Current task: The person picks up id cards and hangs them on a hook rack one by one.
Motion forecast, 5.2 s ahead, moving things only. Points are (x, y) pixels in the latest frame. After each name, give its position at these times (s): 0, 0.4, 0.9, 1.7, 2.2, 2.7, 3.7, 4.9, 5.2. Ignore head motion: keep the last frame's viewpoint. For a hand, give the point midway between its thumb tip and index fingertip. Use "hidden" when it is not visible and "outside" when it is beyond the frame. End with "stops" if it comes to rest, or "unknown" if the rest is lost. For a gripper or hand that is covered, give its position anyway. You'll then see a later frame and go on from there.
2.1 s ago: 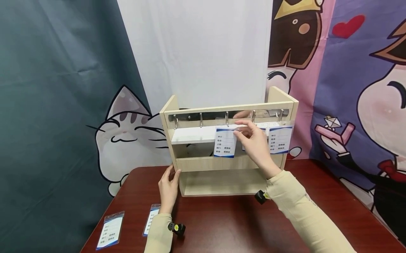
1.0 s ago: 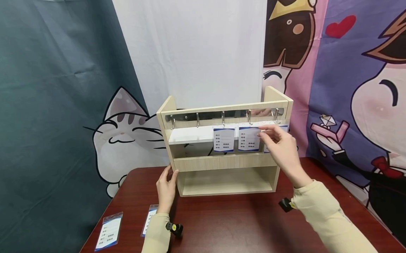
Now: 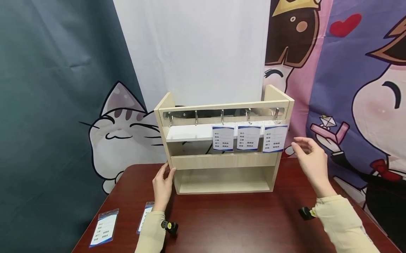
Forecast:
white and blue ID card: (147, 217) (147, 217) (147, 217) (147, 217) (147, 217) (147, 217) (151, 218) (156, 218) (163, 213)
left hand: (171, 166) (171, 166) (171, 166) (172, 166) (162, 175) (150, 194) (149, 207) (149, 208) (152, 201)
right hand: (294, 141) (289, 152) (278, 157) stops

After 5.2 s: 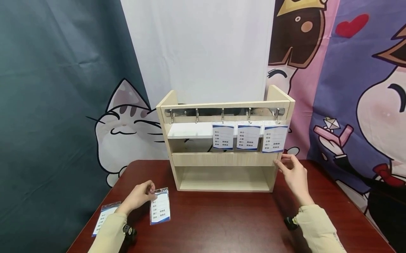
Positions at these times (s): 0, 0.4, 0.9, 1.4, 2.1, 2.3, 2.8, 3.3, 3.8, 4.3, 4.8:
white and blue ID card: (160, 207) (167, 201) (171, 193) (177, 183) (188, 164) (190, 157) (195, 148) (200, 139) (202, 137) (201, 140) (197, 139)
left hand: (153, 196) (159, 190) (164, 183) (170, 173) (182, 154) (185, 148) (189, 137) (193, 127) (192, 124) (192, 122) (191, 120)

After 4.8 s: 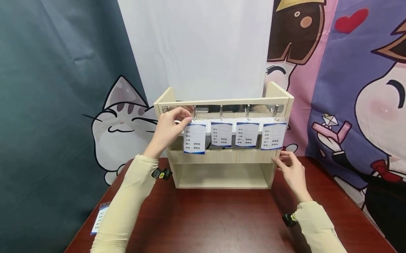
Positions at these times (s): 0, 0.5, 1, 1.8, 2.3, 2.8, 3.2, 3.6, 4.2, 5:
left hand: (190, 117) (190, 117) (189, 118) (190, 119) (190, 119) (191, 119) (191, 119) (192, 118) (185, 125) (130, 179)

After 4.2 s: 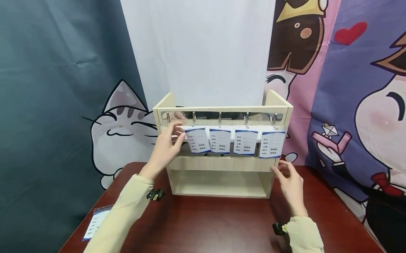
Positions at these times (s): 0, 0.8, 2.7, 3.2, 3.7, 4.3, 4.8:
white and blue ID card: (97, 223) (97, 223) hidden hidden (110, 211) (121, 200) (130, 185)
left hand: (183, 129) (126, 183) unknown

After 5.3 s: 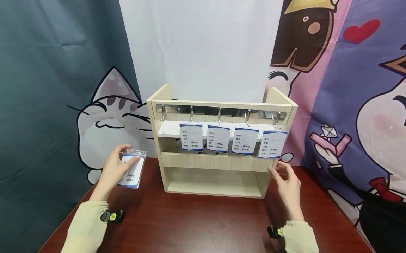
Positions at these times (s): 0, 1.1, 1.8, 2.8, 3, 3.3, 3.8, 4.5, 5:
white and blue ID card: (131, 169) (148, 145) (155, 139) (158, 139) (158, 140) stops
left hand: (132, 151) (149, 124) (155, 120) (159, 119) (159, 118) (160, 118) (160, 119) stops

